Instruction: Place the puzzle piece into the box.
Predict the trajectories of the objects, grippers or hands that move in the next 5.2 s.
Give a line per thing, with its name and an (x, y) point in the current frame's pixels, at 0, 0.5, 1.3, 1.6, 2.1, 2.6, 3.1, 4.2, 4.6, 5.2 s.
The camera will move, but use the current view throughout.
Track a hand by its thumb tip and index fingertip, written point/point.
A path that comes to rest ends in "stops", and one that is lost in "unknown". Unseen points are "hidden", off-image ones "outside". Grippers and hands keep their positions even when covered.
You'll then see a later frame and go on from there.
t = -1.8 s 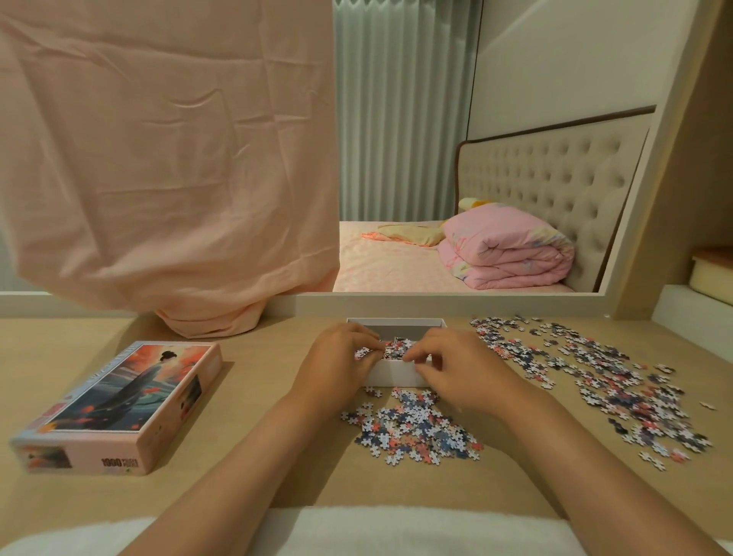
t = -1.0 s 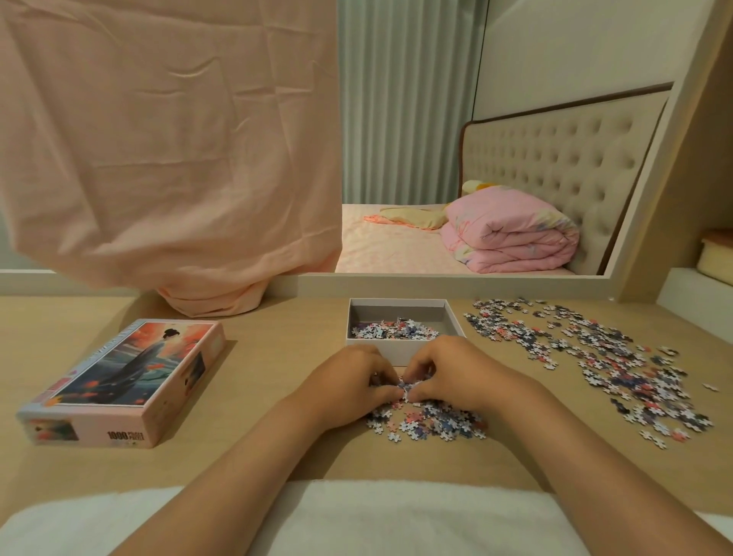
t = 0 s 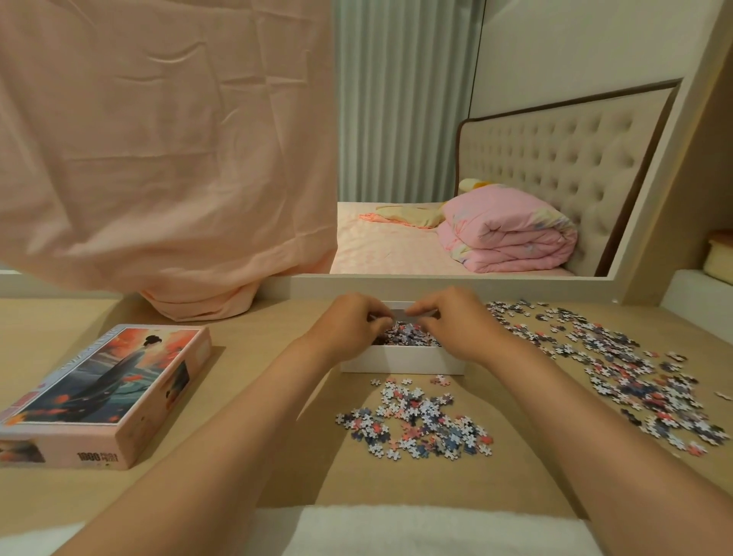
bunch of jigsaw puzzle pieces: (415, 422) (413, 414) (405, 403) (403, 334) (402, 424) (402, 424) (402, 424) (414, 415) (407, 419) (395, 402)
left hand: (389, 317)/(394, 318) (402, 382)/(408, 365) (397, 393)/(399, 393) (389, 339)/(392, 342) (376, 313)/(385, 319) (364, 323)/(377, 309) (396, 341)/(393, 319) (400, 405)/(410, 386) (379, 442)/(385, 382) (392, 425)/(384, 375)
right hand: (419, 318)/(406, 310) (424, 445)/(409, 370) (412, 404)/(410, 393) (415, 345)/(414, 339) (416, 308)/(408, 313) (383, 341)/(381, 323) (398, 342)/(401, 324) (435, 389)/(412, 394) (485, 473)/(450, 407) (395, 428)/(405, 397)

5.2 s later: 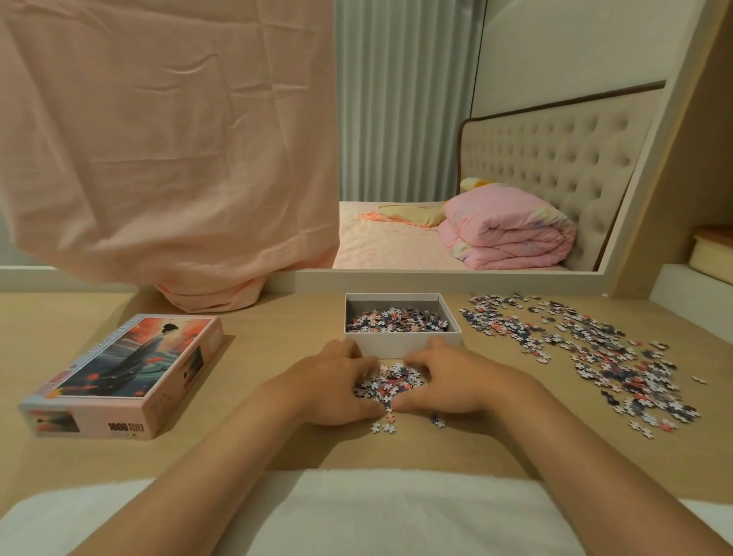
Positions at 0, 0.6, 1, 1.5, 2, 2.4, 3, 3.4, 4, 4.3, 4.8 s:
bunch of jigsaw puzzle pieces: (392, 384) (392, 382) (399, 306) (397, 394) (379, 393) (403, 396) (395, 388) (391, 377) (398, 291) (405, 391) (405, 391)
left hand: (388, 403)/(382, 360) (392, 383)/(389, 372) (397, 310)/(395, 304) (384, 314)/(387, 312) (340, 389)/(352, 379) (379, 394)/(381, 362) (394, 395)/(393, 365) (394, 384)/(390, 369) (403, 300)/(394, 297) (381, 305)/(387, 304) (385, 376)/(382, 357)
right hand: (390, 405)/(401, 380) (402, 377)/(394, 375) (411, 304)/(405, 299) (406, 307)/(397, 306) (393, 373)/(372, 372) (436, 410)/(413, 362) (398, 400)/(400, 388) (391, 386)/(391, 381) (396, 298)/(401, 299) (405, 305)/(399, 300) (403, 355)/(389, 353)

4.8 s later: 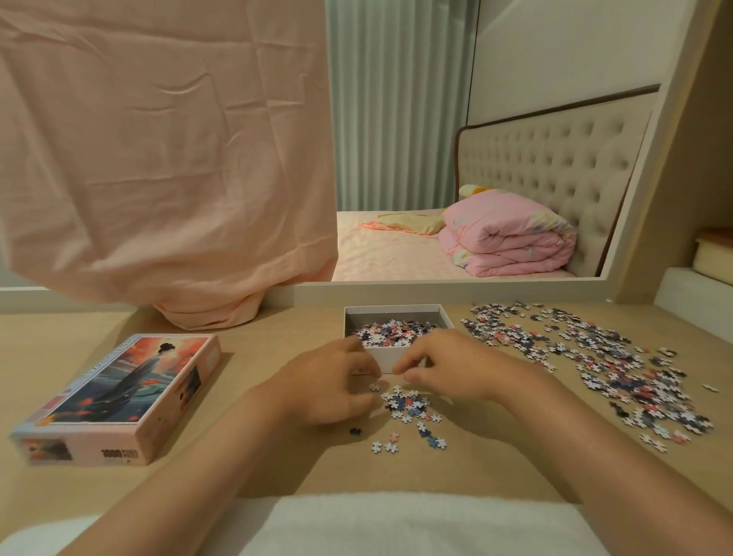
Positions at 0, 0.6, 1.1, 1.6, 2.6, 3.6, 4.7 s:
left hand: (385, 393)/(383, 372) (385, 421)/(381, 387) (397, 410)/(399, 383) (401, 417)/(398, 379) (393, 398)/(391, 393) (375, 364)/(382, 367) (403, 409)/(399, 389)
right hand: (403, 370)/(390, 369) (404, 381)/(383, 373) (410, 417)/(399, 386) (412, 396)/(404, 375) (403, 392)/(397, 391) (396, 361)/(377, 369) (401, 416)/(397, 388)

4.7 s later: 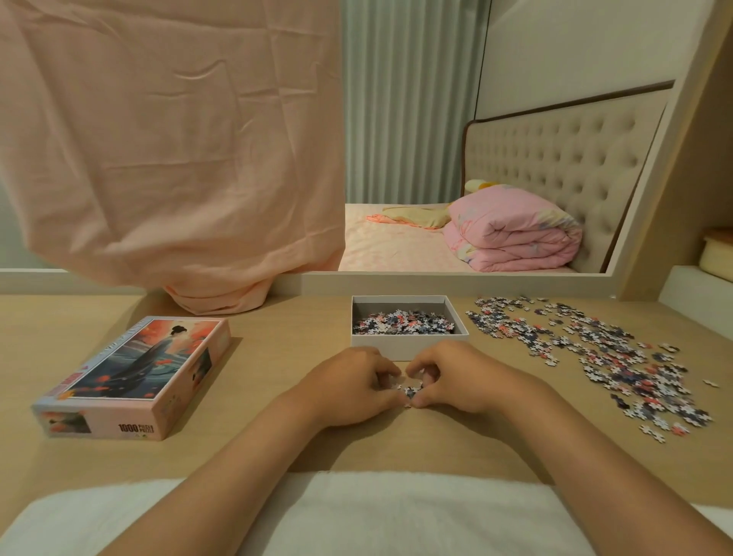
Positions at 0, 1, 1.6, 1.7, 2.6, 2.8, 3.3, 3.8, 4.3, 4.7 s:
bunch of jigsaw puzzle pieces: (409, 390) (409, 315) hidden hidden hidden hidden hidden hidden hidden hidden
left hand: (409, 394)/(405, 375) (398, 312)/(399, 312) (393, 377)/(396, 370) (394, 389)/(395, 380) (398, 393)/(409, 382) (404, 398)/(416, 396) (406, 407)/(415, 404) (401, 315)/(402, 316) (452, 308)/(453, 285) (599, 392)/(589, 340)
right hand: (406, 401)/(403, 375) (413, 312)/(415, 313) (416, 380)/(411, 370) (416, 383)/(411, 377) (416, 333)/(419, 336) (424, 312)/(418, 314) (413, 343)/(404, 340) (428, 335)/(437, 307) (469, 330)/(474, 297) (594, 369)/(600, 341)

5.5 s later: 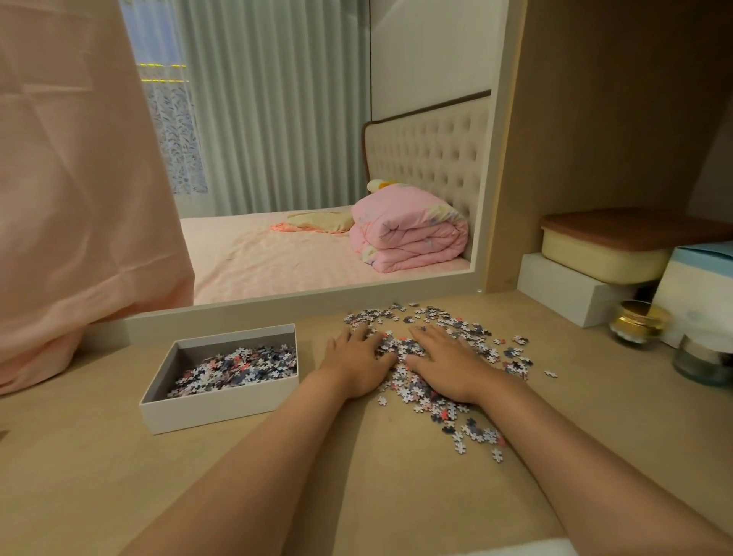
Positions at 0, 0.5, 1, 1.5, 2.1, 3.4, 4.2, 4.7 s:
large heap of jigsaw puzzle pieces: (412, 373) (410, 388) (412, 406) (382, 416) (323, 456) (288, 452) (226, 466) (226, 466)
left hand: (395, 351)/(383, 328) (399, 354)/(390, 331) (421, 434)/(400, 358) (393, 445)/(377, 370) (252, 398)/(255, 352) (313, 481)/(314, 391) (182, 386)/(199, 344) (200, 410)/(213, 371)
right hand: (406, 353)/(409, 322) (409, 343)/(399, 322) (418, 385)/(412, 355) (381, 400)/(378, 366) (287, 387)/(272, 350) (283, 430)/(291, 404) (248, 357)/(233, 342) (263, 385)/(245, 369)

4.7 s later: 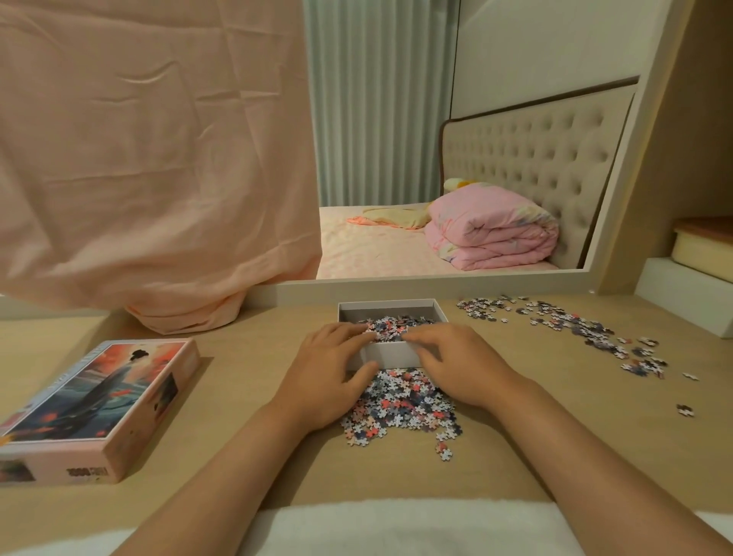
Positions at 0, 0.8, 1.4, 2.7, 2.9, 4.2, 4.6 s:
left hand: (375, 357)/(378, 328) (383, 383)/(391, 376) (385, 309)/(387, 305) (368, 378)/(368, 365) (363, 399)/(363, 375) (365, 329)/(374, 314) (342, 372)/(359, 363)
right hand: (419, 345)/(399, 331) (393, 383)/(389, 382) (395, 305)/(397, 305) (382, 393)/(379, 379) (381, 390)/(379, 379) (405, 326)/(390, 324) (403, 361)/(377, 364)

